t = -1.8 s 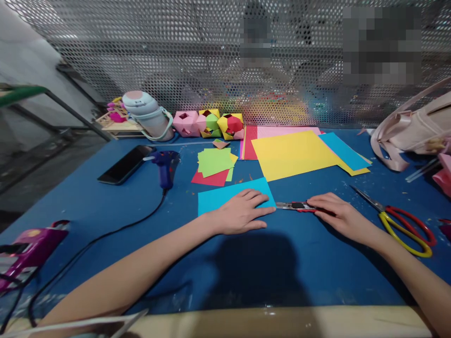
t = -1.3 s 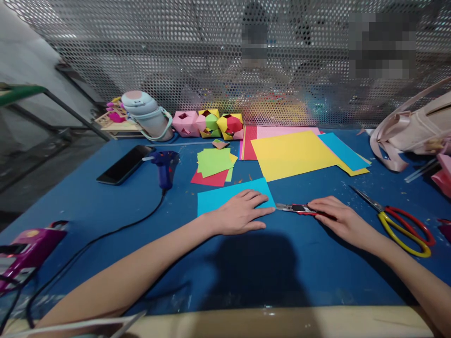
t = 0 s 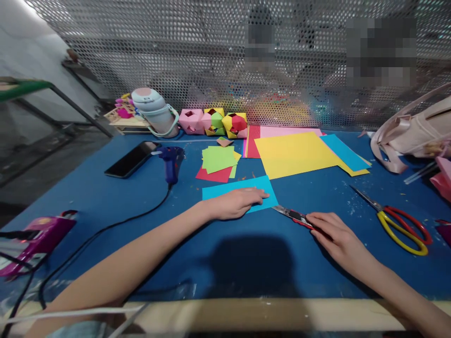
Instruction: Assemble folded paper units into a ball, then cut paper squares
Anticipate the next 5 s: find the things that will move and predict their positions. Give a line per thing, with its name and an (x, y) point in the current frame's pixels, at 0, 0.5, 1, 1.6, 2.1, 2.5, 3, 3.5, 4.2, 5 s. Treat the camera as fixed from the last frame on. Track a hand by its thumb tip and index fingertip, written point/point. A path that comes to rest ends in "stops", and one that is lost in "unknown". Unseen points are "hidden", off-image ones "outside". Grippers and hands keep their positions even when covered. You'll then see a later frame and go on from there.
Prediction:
red and black utility knife: (301, 220) (298, 220) (301, 217) (297, 197) (297, 197) (294, 199) (304, 208) (297, 219) (294, 221) (289, 222)
left hand: (257, 205)/(265, 208) (253, 204)/(261, 205) (257, 207)/(261, 190) (257, 214)/(260, 184) (256, 214)/(259, 182) (258, 215)/(260, 174) (256, 205)/(257, 172) (250, 192)/(254, 170) (249, 205)/(258, 197) (249, 205)/(258, 197)
right hand: (315, 230)/(303, 220) (313, 232)/(301, 222) (319, 228)/(310, 217) (309, 205)/(304, 197) (306, 202)/(300, 194) (308, 209)/(301, 199) (315, 216)/(309, 208) (308, 227)/(299, 218) (306, 229)/(295, 222) (302, 232)/(292, 223)

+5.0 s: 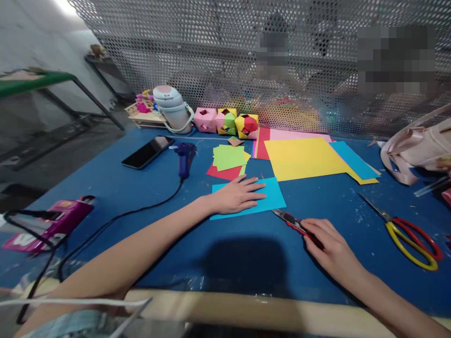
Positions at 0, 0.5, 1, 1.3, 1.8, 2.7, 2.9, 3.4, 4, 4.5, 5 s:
red and black utility knife: (296, 225) (293, 226) (290, 228) (287, 228) (281, 228) (274, 228) (271, 229) (266, 229) (259, 229) (254, 230) (253, 229)
right hand: (308, 236)/(299, 226) (305, 236)/(297, 227) (302, 238)/(292, 227) (298, 239)/(290, 228) (295, 238)/(284, 229) (289, 238)/(277, 230) (287, 239)/(275, 230) (281, 239)/(270, 229) (275, 239)/(263, 230) (270, 239)/(258, 230) (269, 240)/(257, 230)

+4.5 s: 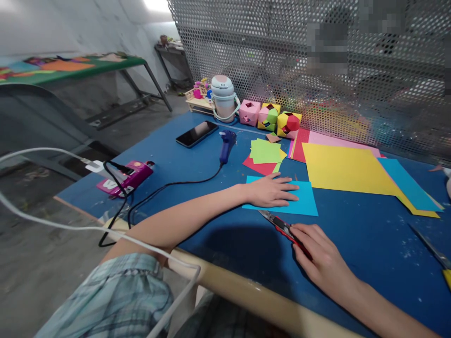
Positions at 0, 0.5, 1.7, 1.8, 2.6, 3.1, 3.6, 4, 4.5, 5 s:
red and black utility knife: (285, 230) (283, 229) (271, 229) (270, 229) (320, 223) (368, 207) (374, 211) stops
blue paper sheet: (280, 195) (280, 195) (280, 195) (281, 195) (279, 196) (279, 195) (278, 190) (278, 187) (282, 152) (282, 152)
blue paper sheet: hidden hidden hidden hidden hidden hidden hidden (280, 204) (278, 196) (276, 194)
left hand: (287, 206)/(296, 201) (287, 206)/(296, 200) (287, 206)/(297, 201) (288, 206)/(296, 201) (288, 204)/(298, 192) (282, 218)/(295, 189) (280, 202)/(280, 199) (276, 191)/(278, 191) (269, 154)/(267, 158) (270, 152)/(267, 158)
right hand: (297, 244)/(286, 231) (296, 245)/(286, 231) (285, 248)/(272, 233) (285, 248)/(271, 233) (336, 240)/(325, 224) (365, 214)/(363, 204) (314, 181)/(310, 175) (314, 188)/(310, 182) (303, 197)/(302, 185) (302, 194)/(297, 185)

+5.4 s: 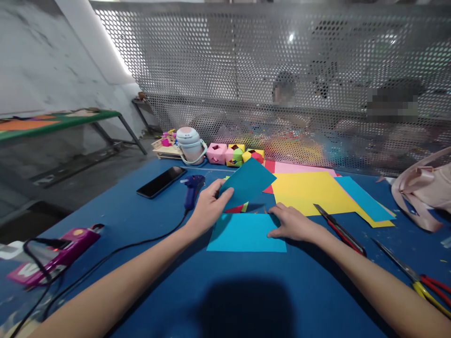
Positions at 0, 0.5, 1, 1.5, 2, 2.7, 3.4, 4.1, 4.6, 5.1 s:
blue paper sheet: (246, 184) (243, 186) (264, 238) (273, 250) (263, 243) (259, 248) stops
blue paper sheet: (247, 232) (273, 205) (276, 200) stops
left hand: (232, 189)/(231, 194) (228, 197)/(231, 198) (259, 249)/(259, 246) (267, 232)/(263, 231) (251, 223)/(258, 218) (239, 235)/(249, 229) (235, 253)/(241, 244) (234, 255)/(242, 246) stops
right hand: (270, 234)/(267, 213) (289, 194)/(287, 196) (281, 218)/(279, 221) (280, 215)/(268, 198) (276, 246)/(270, 248) (272, 269)/(268, 271) (275, 273)/(268, 272) (280, 276)/(274, 278) (281, 280)/(275, 282) (288, 276)/(274, 281)

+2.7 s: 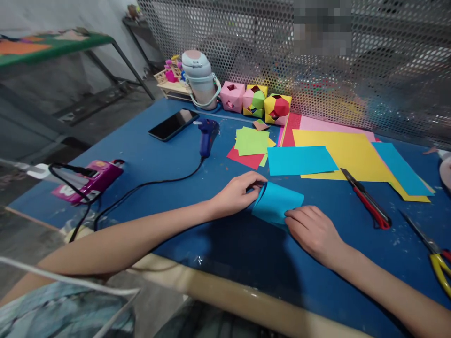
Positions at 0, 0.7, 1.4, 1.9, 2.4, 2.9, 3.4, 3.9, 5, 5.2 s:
left hand: (257, 189)/(268, 185) (254, 204)/(260, 197) (252, 205)/(260, 199) (251, 206)/(260, 200) (251, 206)/(259, 200) (251, 206)/(259, 200) (251, 206)/(259, 200) (251, 206)/(259, 199) (251, 207)/(258, 201) (253, 204)/(258, 204)
right hand: (289, 223)/(283, 223) (290, 226)/(284, 224) (295, 229)/(290, 229) (297, 233)/(290, 233) (304, 231)/(290, 232) (305, 231)/(290, 233) (305, 232)/(288, 233) (304, 233)/(289, 233) stops

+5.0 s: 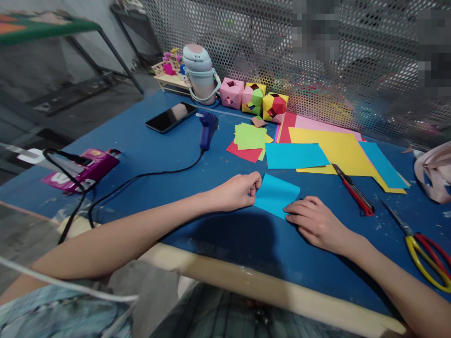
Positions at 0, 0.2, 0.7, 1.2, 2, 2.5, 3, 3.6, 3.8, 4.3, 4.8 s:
blue paper sheet: (276, 195) (276, 195) (275, 195) (274, 194) (274, 197) (274, 193) (272, 197) (274, 197) (273, 197) (273, 196) (265, 187)
left hand: (250, 198)/(257, 192) (252, 195)/(257, 195) (279, 253)/(276, 221) (285, 280)/(281, 223) (287, 279)/(283, 224) (286, 278)/(279, 227) (288, 282)/(283, 223) (286, 276)/(282, 223) (285, 275)/(282, 224) (287, 270)/(281, 223) (284, 231)/(280, 210)
right hand: (297, 222)/(285, 221) (297, 222)/(284, 222) (295, 223)/(284, 222) (284, 217)/(268, 207) (289, 186)/(276, 184) (273, 232)/(256, 197) (263, 208)/(256, 178) (299, 218)/(293, 185) (294, 217)/(287, 184) (267, 187)/(263, 170) (278, 180)/(280, 173)

